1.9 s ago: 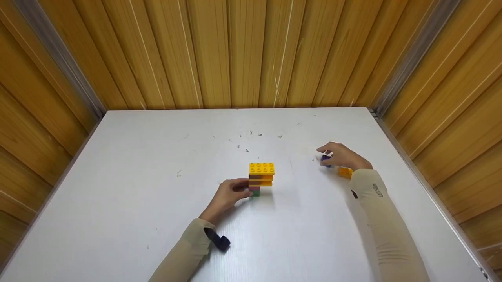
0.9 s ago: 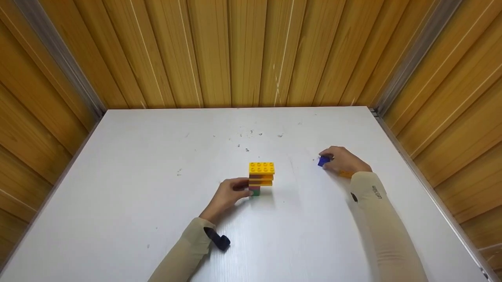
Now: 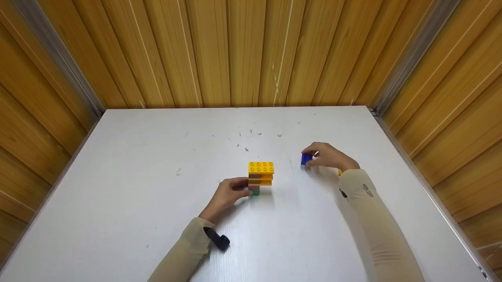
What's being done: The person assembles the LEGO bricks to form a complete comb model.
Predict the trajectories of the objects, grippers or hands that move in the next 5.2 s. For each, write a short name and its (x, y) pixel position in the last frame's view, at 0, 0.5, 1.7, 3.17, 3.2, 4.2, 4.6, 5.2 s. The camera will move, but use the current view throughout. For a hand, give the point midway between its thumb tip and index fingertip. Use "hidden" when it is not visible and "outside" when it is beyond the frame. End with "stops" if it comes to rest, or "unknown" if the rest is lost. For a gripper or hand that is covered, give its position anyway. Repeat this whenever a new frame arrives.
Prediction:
blue square LEGO brick: (307, 159) (295, 155) (271, 150) (256, 163) stops
right hand: (309, 161) (297, 158) (274, 154) (259, 167) stops

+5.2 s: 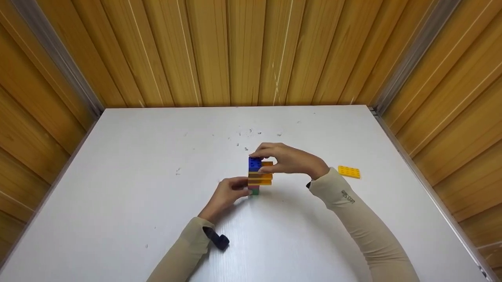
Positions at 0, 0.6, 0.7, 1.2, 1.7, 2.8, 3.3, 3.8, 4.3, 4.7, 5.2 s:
flat yellow LEGO plate: (349, 172) (349, 172) (349, 172) (349, 172) (349, 172) (346, 170) (340, 168) (328, 168) (317, 163) (306, 160) (296, 158)
right hand: (260, 169) (273, 166) (277, 166) (295, 163) (316, 162) (348, 174) (342, 172) (331, 170) (319, 167) (307, 165) (295, 163)

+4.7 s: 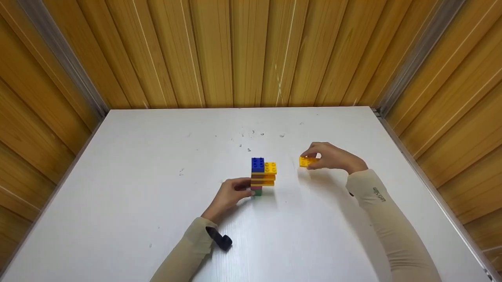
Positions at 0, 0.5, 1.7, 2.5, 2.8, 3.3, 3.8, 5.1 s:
blue square LEGO brick: (258, 164) (258, 164) (258, 164) (258, 164) (258, 164) (258, 164) (258, 164) (254, 147)
flat yellow LEGO plate: (308, 162) (299, 160) (273, 155) (263, 160) (263, 161) (263, 162) (264, 160) (259, 140)
multicolored LEGO comb model: (260, 179) (260, 178) (260, 179) (260, 178) (260, 178) (260, 179) (260, 178) (256, 164)
left hand: (258, 189) (258, 188) (259, 188) (258, 188) (258, 188) (259, 188) (259, 188) (255, 176)
right hand: (309, 167) (298, 165) (273, 161) (264, 165) (263, 165) (263, 167) (263, 165) (261, 142)

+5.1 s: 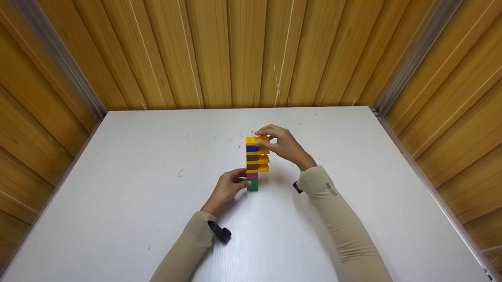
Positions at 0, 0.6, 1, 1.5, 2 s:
blue square LEGO brick: (252, 148) (252, 140) (254, 138) (253, 138) (252, 141)
right hand: (259, 142) (266, 142) (268, 146) (266, 147) (266, 151)

